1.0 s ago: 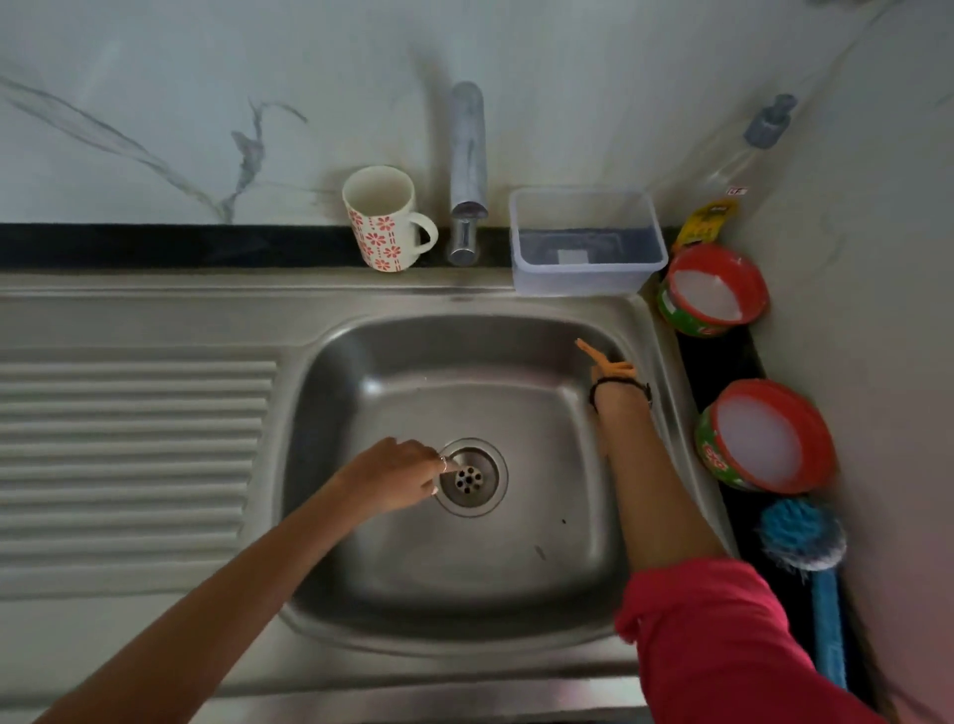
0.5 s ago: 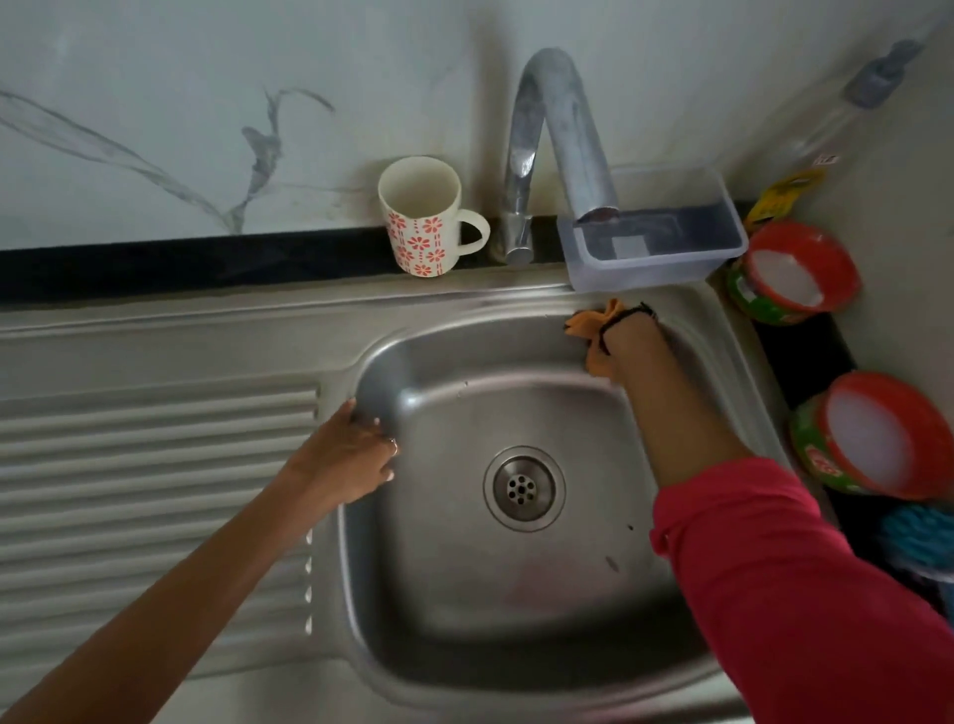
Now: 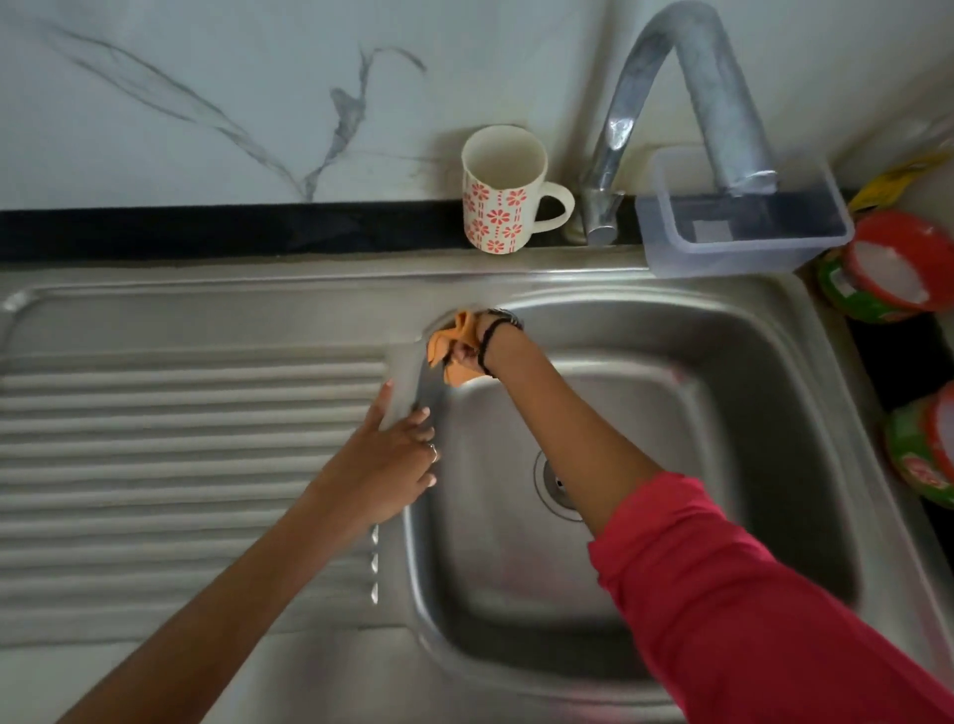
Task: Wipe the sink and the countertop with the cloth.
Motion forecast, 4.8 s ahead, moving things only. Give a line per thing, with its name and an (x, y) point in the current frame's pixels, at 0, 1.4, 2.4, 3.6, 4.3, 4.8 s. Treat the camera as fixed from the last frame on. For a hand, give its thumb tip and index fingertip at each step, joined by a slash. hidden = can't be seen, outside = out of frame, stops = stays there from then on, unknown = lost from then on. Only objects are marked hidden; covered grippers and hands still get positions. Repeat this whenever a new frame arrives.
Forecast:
orange cloth: (453, 348) (483, 419) (623, 567) (634, 570) (652, 645) (752, 540)
left hand: (436, 464)/(441, 434) (461, 536)/(462, 483) (610, 662)/(579, 623) (606, 677)/(578, 633) (587, 677)/(558, 552) (667, 487)/(628, 476)
right hand: (459, 331)/(452, 340) (470, 438)/(457, 402) (635, 570)/(616, 567) (646, 594)/(634, 560) (636, 597)/(642, 606) (727, 498)/(769, 532)

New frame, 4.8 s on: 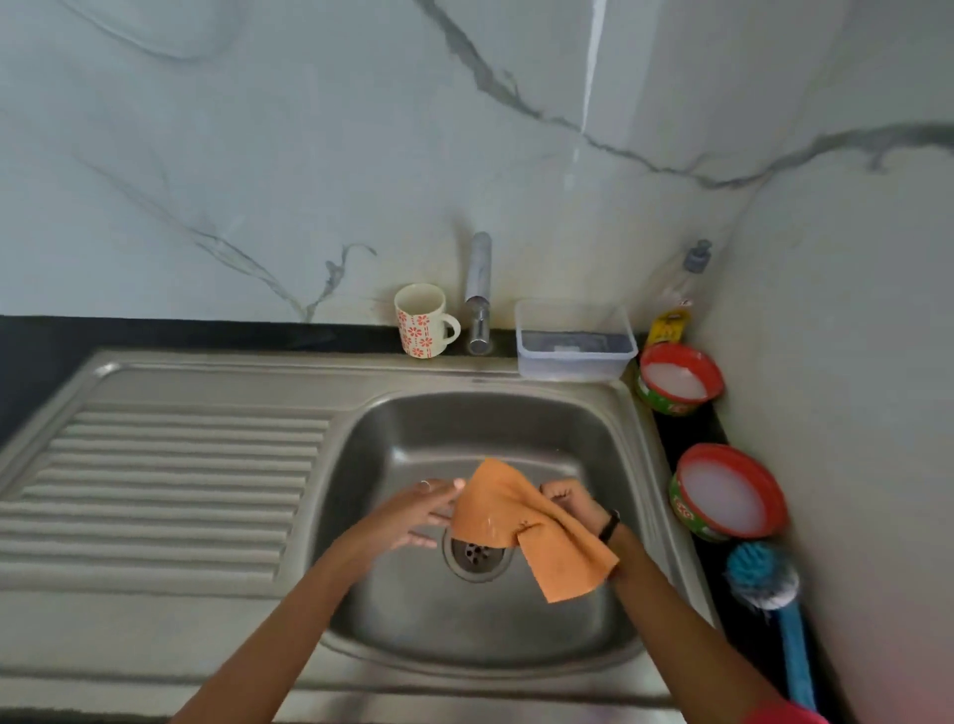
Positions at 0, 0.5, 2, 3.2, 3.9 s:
orange cloth: (528, 525) (575, 413) (572, 334) (581, 347) (581, 347)
blue dish brush: (781, 609) (781, 609) hidden (782, 606) (814, 556)
left hand: (471, 482)/(465, 490) (512, 387)/(506, 377) (540, 307)/(541, 311) (696, 605)/(716, 601) (671, 555)/(675, 512)
right hand: (529, 508)/(534, 516) (629, 392)/(580, 398) (608, 309)/(594, 300) (786, 680)/(816, 673) (833, 634)/(861, 638)

